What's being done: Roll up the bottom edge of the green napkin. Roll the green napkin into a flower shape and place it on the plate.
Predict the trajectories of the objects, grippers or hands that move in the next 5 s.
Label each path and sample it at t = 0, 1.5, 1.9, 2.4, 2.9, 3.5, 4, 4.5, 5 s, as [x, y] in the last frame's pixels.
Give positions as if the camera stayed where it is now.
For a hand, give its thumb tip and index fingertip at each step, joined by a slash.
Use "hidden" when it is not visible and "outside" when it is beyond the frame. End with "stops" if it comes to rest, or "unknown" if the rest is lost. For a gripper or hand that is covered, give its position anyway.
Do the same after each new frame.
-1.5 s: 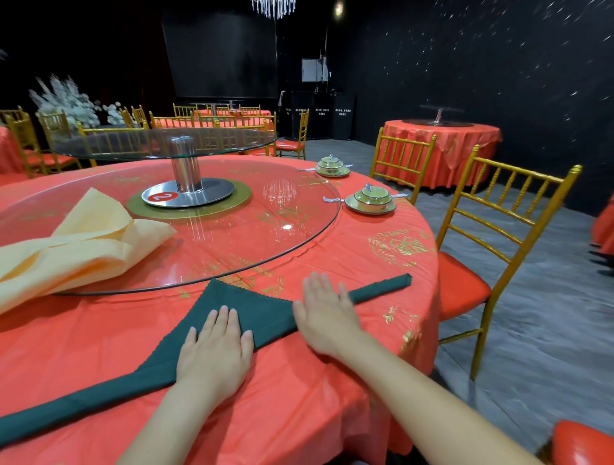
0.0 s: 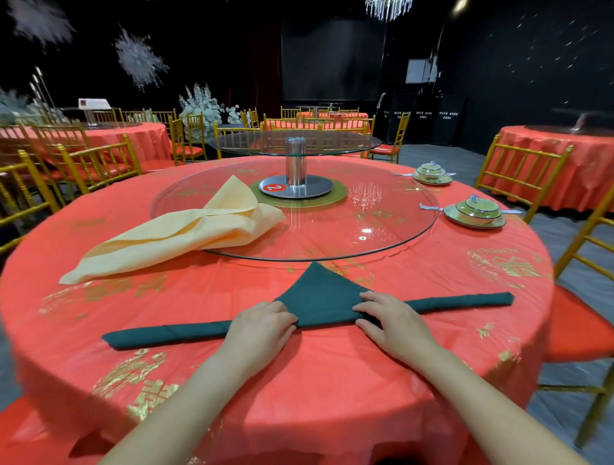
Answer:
dark green cloth napkin: [321, 302] [324, 305] [376, 289] [434, 271] [433, 271] [449, 278] [435, 279] stops
left hand: [293, 332]/[292, 331] [275, 343]/[290, 329] [341, 306]/[351, 302] [400, 335]/[408, 323] [377, 322]/[374, 328] [398, 338]/[398, 331] [349, 370]/[363, 353] [328, 372]/[350, 350] [342, 346]/[352, 346]
right hand: [356, 319]/[352, 306] [362, 309]/[348, 294] [410, 299]/[402, 279] [431, 293]/[425, 281] [434, 298]/[426, 285] [431, 319]/[423, 301] [393, 337]/[390, 319] [347, 363]/[354, 359] [358, 350]/[357, 359]

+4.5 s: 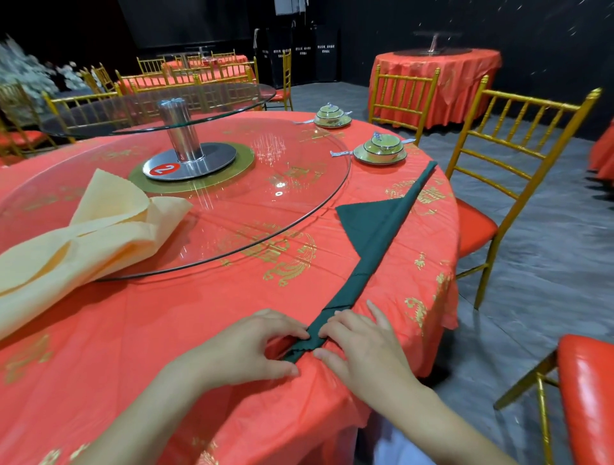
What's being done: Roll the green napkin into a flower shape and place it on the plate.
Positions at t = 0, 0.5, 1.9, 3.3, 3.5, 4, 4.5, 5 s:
left hand: [300, 371]/[313, 334] [306, 336]/[315, 331] [321, 340]/[325, 338] [326, 336]/[332, 321] [326, 337]/[329, 334] [333, 326]/[329, 329] [334, 333]/[341, 320] [333, 335]/[341, 328]
right hand: [315, 351]/[320, 341] [322, 334]/[323, 340] [324, 350]/[331, 345] [339, 338]/[340, 338] [340, 342]/[344, 352] [338, 357]/[347, 341] [350, 331]/[346, 327] [342, 368]/[343, 321]

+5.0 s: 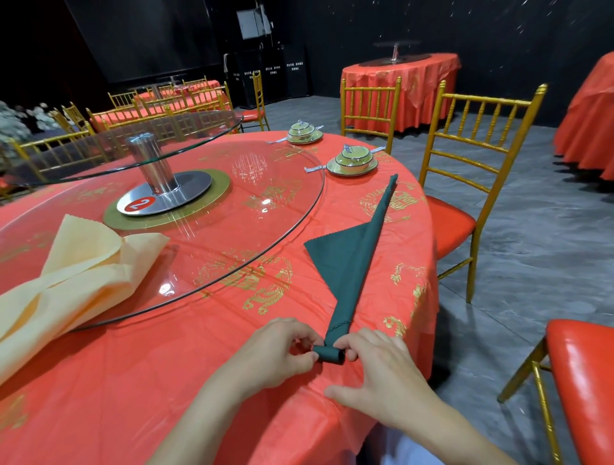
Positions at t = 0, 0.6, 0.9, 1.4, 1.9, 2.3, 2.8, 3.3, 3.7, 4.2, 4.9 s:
dark green cloth napkin: [347, 264] [348, 262] [347, 261] [348, 276] [347, 274] [347, 273] [351, 285] [353, 287] [353, 283] [356, 280] [360, 279]
left hand: [317, 357]/[325, 348] [322, 334]/[324, 325] [325, 330]/[328, 329] [334, 364]/[336, 360] [337, 338]/[324, 346] [339, 348]/[342, 321] [345, 367]/[351, 351] [348, 358]/[347, 356] [353, 360]/[354, 337] [357, 330]/[359, 325] [363, 342]/[370, 322]
right hand: [327, 392]/[326, 341] [335, 337]/[345, 344] [335, 356]/[340, 340] [345, 375]/[351, 372] [347, 370]/[349, 348] [350, 352]/[349, 343] [350, 382]/[353, 362] [354, 383]/[357, 355] [359, 351]/[357, 338] [366, 350]/[363, 324] [374, 345]/[370, 326]

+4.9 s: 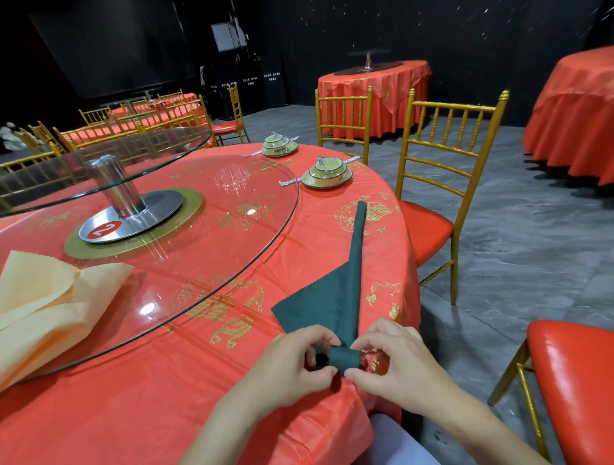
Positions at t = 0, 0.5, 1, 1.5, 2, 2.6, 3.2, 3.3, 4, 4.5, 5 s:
dark green cloth napkin: [331, 305] [331, 321] [335, 316] [339, 312] [343, 319] [344, 337] [349, 330] [345, 331] [352, 321] [354, 311] [350, 332]
left hand: [336, 373]/[342, 352] [329, 394]/[334, 379] [334, 358]/[331, 346] [339, 364]/[343, 334] [340, 365]/[343, 353] [342, 380]/[343, 354] [354, 349]/[345, 331] [352, 348]/[340, 327] [347, 331]/[356, 313] [357, 341]/[355, 298] [348, 355]/[354, 313]
right hand: [347, 378]/[345, 354] [340, 408]/[338, 376] [345, 384]/[343, 354] [347, 372]/[348, 337] [352, 380]/[347, 348] [350, 381]/[346, 372] [349, 378]/[348, 355] [350, 367]/[351, 350] [356, 360]/[354, 313] [361, 329]/[359, 303] [360, 349]/[360, 339]

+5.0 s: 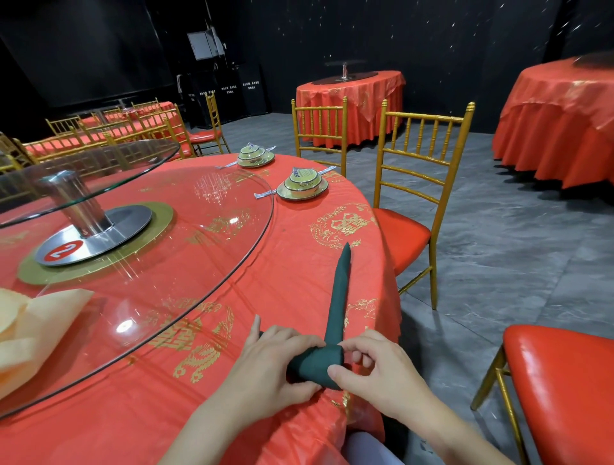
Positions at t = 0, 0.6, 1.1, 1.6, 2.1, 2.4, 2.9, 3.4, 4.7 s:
dark green cloth napkin: [321, 359] [317, 377] [323, 358] [327, 337] [331, 323] [333, 311] [337, 302] [349, 285] [324, 319]
left hand: [320, 384]/[326, 336] [314, 404]/[327, 359] [328, 379]/[328, 340] [335, 349]/[338, 325] [338, 339]/[330, 304] [338, 321]/[339, 293] [342, 318]/[341, 288] [350, 287]/[358, 267] [325, 336]/[329, 294]
right hand: [331, 377]/[333, 365] [324, 411]/[321, 371] [327, 358]/[332, 351] [333, 354]/[335, 329] [339, 309]/[341, 309] [342, 321]/[337, 303] [350, 290]/[347, 291] [374, 295]/[355, 276] [322, 337]/[327, 307]

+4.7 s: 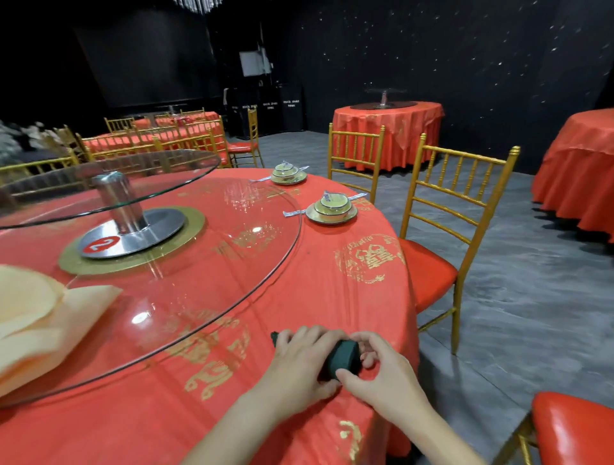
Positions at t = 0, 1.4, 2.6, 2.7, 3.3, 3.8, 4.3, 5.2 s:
dark green cloth napkin: [342, 358] [183, 376] [189, 392] [187, 396] [193, 402] [198, 397] [195, 399] [182, 417]
left hand: [341, 376]/[350, 332] [151, 353]/[147, 352] [154, 365]/[149, 362] [150, 366]/[155, 368] [144, 373]/[157, 369] [156, 367]/[165, 354] [151, 355]/[164, 356] [148, 372]/[146, 375]
right hand: [338, 376]/[346, 345] [157, 367]/[165, 340] [159, 361]/[168, 336] [157, 365]/[168, 337] [174, 366]/[187, 348] [181, 358]/[186, 344] [182, 355]/[183, 340] [163, 372]/[171, 372]

